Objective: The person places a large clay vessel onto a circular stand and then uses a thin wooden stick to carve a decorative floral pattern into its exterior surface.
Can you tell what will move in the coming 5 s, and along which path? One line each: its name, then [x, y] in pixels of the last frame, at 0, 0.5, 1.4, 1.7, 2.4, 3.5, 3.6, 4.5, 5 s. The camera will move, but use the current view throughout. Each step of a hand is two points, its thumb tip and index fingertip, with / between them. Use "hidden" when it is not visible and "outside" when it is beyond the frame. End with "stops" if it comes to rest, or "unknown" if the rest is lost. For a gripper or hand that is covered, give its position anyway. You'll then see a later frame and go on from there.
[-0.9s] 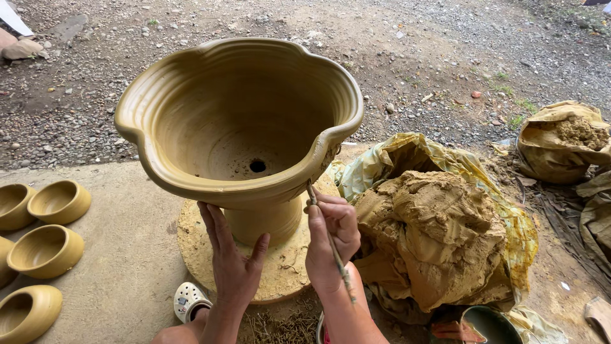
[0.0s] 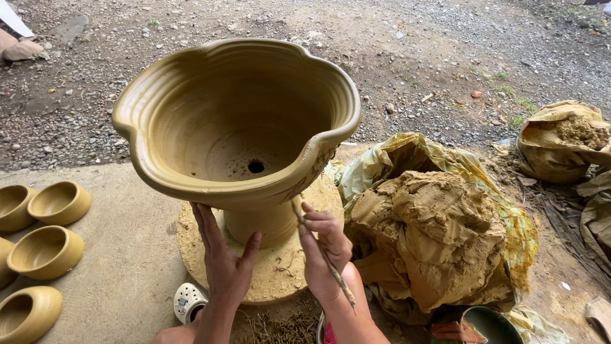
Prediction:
thin wooden carving stick: [325, 254] [334, 245] [327, 241] [332, 247] [331, 247] [348, 301] [361, 279] [335, 241] [337, 237]
left hand: [260, 234]/[199, 202] [254, 232]/[194, 200] [253, 221]/[186, 197] [249, 221]/[183, 195] [233, 217]/[178, 195] [258, 262]/[262, 268] [224, 249]/[204, 230] [235, 215]/[173, 194] [231, 216]/[172, 194]
right hand: [306, 222]/[307, 226] [317, 216]/[318, 220] [311, 217]/[316, 216] [312, 220]/[317, 220] [312, 221]/[315, 221] [309, 278]/[304, 278] [323, 245]/[322, 246] [309, 209]/[313, 209] [313, 207]/[315, 206]

